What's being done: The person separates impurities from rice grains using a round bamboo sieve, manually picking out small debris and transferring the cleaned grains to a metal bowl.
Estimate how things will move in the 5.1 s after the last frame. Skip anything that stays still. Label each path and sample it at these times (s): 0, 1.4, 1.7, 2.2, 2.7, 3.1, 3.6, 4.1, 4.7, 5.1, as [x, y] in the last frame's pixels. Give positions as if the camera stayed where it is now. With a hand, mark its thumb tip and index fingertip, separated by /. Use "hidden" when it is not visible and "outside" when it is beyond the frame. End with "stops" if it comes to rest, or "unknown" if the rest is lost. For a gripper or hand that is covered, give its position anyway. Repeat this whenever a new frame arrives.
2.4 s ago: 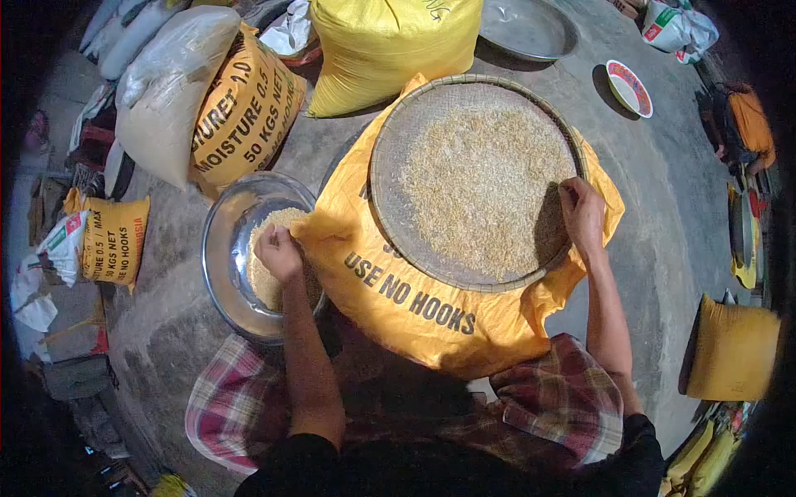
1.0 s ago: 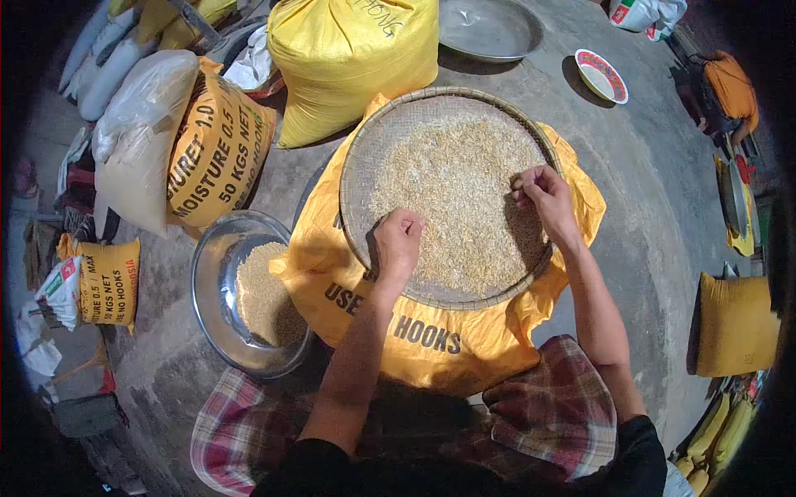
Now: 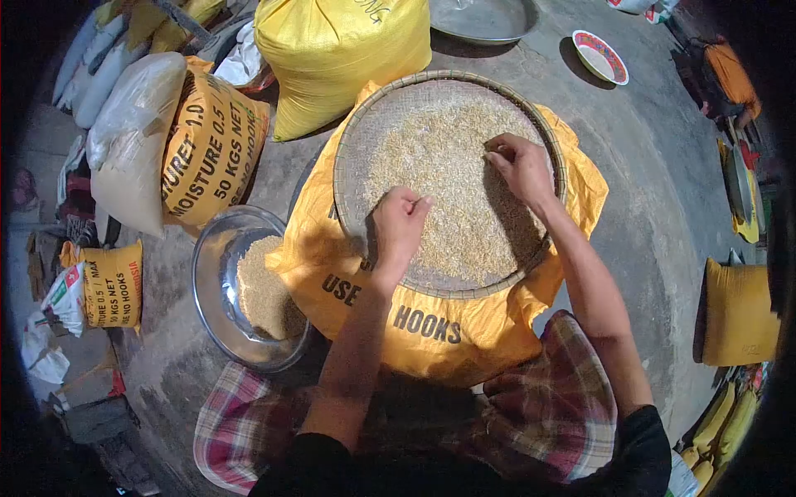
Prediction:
left hand: [427, 200]/[416, 205] [428, 234]/[418, 237] [426, 223]/[418, 222] [425, 242]/[419, 236] [425, 247]/[419, 244] [442, 249]/[436, 240] [441, 246]/[439, 244] [432, 252]/[423, 251] [446, 263]/[438, 259] [463, 236]/[458, 235]
right hand: [492, 155]/[495, 145] [480, 228]/[481, 219] [489, 219]/[491, 218] [477, 231]/[478, 224] [475, 258]/[472, 249] [486, 235]/[490, 232] [491, 230]/[494, 231] [478, 232]/[474, 228] [484, 245]/[485, 241] [521, 202]/[521, 196]

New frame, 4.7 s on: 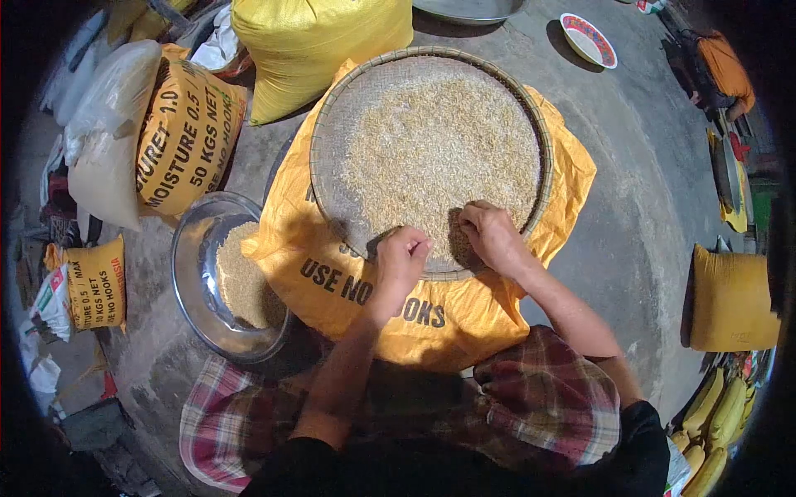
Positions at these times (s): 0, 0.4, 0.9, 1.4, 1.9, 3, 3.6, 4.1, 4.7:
left hand: [428, 244]/[419, 240] [444, 216]/[440, 215] [494, 141]/[486, 140] [470, 106]/[462, 102] [477, 115]/[472, 114] [239, 259]/[214, 266] [477, 244]/[475, 236] [460, 234]/[462, 226] [496, 200]/[492, 194]
right hand: [467, 225]/[468, 220] [505, 180]/[505, 174] [524, 161]/[522, 162] [516, 147]/[517, 142] [512, 127]/[515, 121] [521, 205]/[519, 195] [520, 217]/[524, 208] [507, 232]/[507, 226] [535, 182]/[536, 186]

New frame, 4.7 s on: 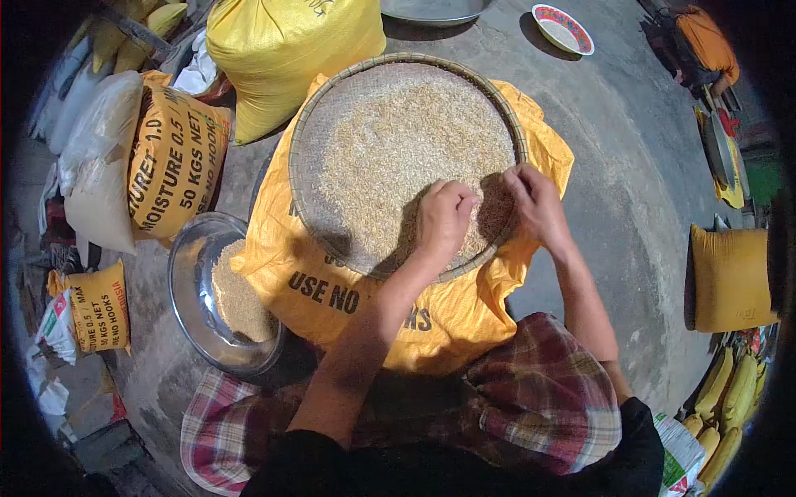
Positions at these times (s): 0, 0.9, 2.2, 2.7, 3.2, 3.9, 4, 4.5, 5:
left hand: [471, 199]/[466, 193] [436, 126]/[428, 126] [459, 131]/[450, 129] [442, 133]/[437, 141] [450, 150]/[439, 145] [433, 185]/[427, 193] [422, 197]/[419, 209] [416, 231]/[409, 232] [354, 146]/[346, 152]
right hand: [508, 177]/[510, 181] [498, 168]/[501, 167] [494, 148]/[497, 144] [494, 149]/[505, 154] [482, 163]/[484, 159] [480, 188]/[485, 183] [477, 183]/[482, 178] [476, 193]/[482, 186] [473, 175]/[471, 175]

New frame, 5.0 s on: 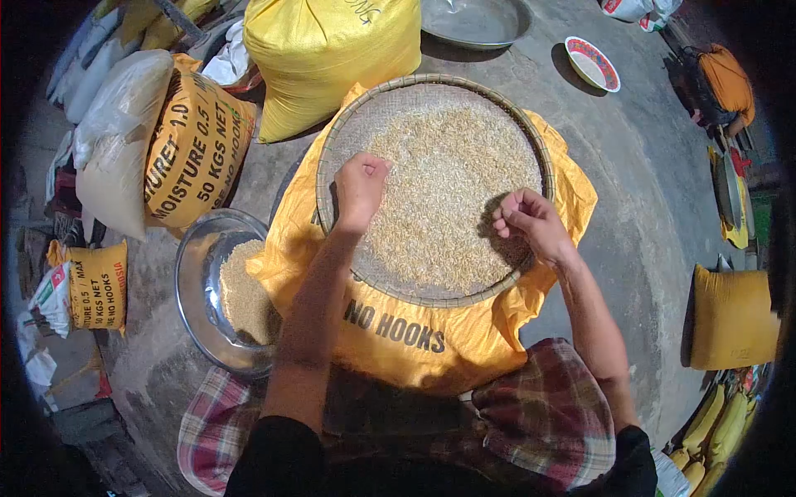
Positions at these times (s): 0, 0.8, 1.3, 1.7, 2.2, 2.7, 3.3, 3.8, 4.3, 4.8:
left hand: [388, 163]/[379, 167] [372, 161]/[366, 150] [366, 168]/[356, 164] [364, 168]/[354, 165] [346, 157]/[351, 162] [354, 189]/[347, 188] [362, 201]/[360, 198] [380, 226]/[373, 221] [379, 217]/[389, 224] [247, 243]/[264, 245]
right hand: [504, 207]/[502, 207] [379, 150]/[380, 141] [408, 120]/[415, 126] [388, 152]/[389, 147] [383, 134]/[383, 136] [378, 168]/[382, 159] [385, 202]/[379, 197] [399, 213]/[397, 209] [380, 241]/[378, 233] [421, 243]/[416, 239]

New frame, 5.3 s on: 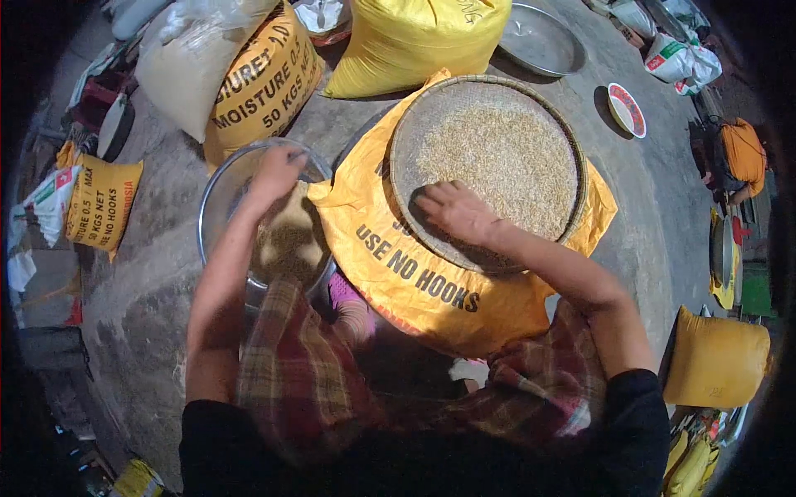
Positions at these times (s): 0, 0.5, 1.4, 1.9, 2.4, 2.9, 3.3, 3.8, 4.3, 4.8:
round bamboo sieve with rice grains: [488, 174] [488, 174] [488, 174] [486, 176] [491, 197] [467, 197] [474, 209] [463, 205] [463, 213] [463, 212]
left hand: [306, 157]/[301, 153] [429, 176]/[433, 181] [260, 184]/[259, 201] [396, 185]/[387, 180] [398, 203]/[406, 207] [381, 243]/[382, 245] [405, 243]/[402, 231] [381, 248]/[383, 250] [390, 244]/[395, 233] [387, 248]/[388, 233]
right hand: [433, 218]/[428, 203] [464, 206]/[457, 195] [552, 191]/[553, 190] [581, 204]/[585, 211] [592, 207]/[582, 212] [577, 201]/[571, 207] [581, 210]/[574, 218] [574, 209]/[570, 212] [571, 209]/[565, 214] [571, 211]/[565, 217]

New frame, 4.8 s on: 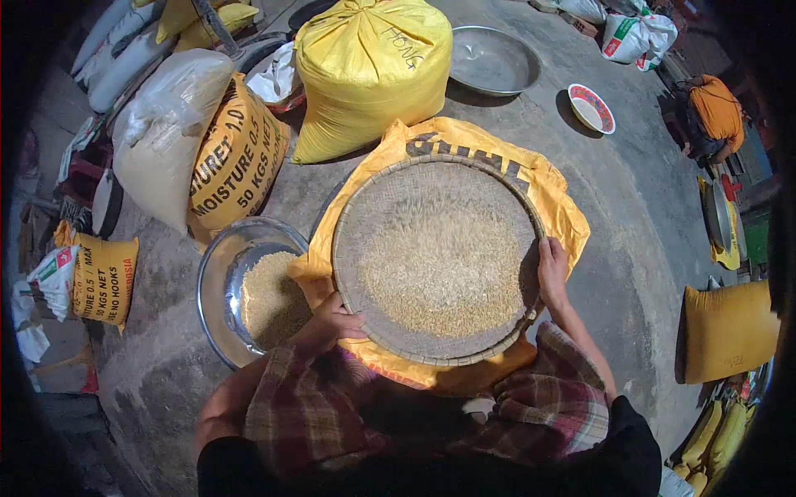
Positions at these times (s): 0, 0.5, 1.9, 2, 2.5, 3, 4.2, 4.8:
left hand: [365, 315]/[366, 298] [359, 320]/[362, 316] [373, 324]/[375, 318] [363, 330]/[364, 314] [368, 314]/[369, 304] [365, 321]/[368, 308] [359, 311]/[356, 298] [364, 309]/[363, 295]
right hand: [544, 239]/[540, 245] [540, 241]/[543, 244] [549, 244]/[552, 246] [542, 242]/[546, 247] [547, 249]/[551, 254] stops

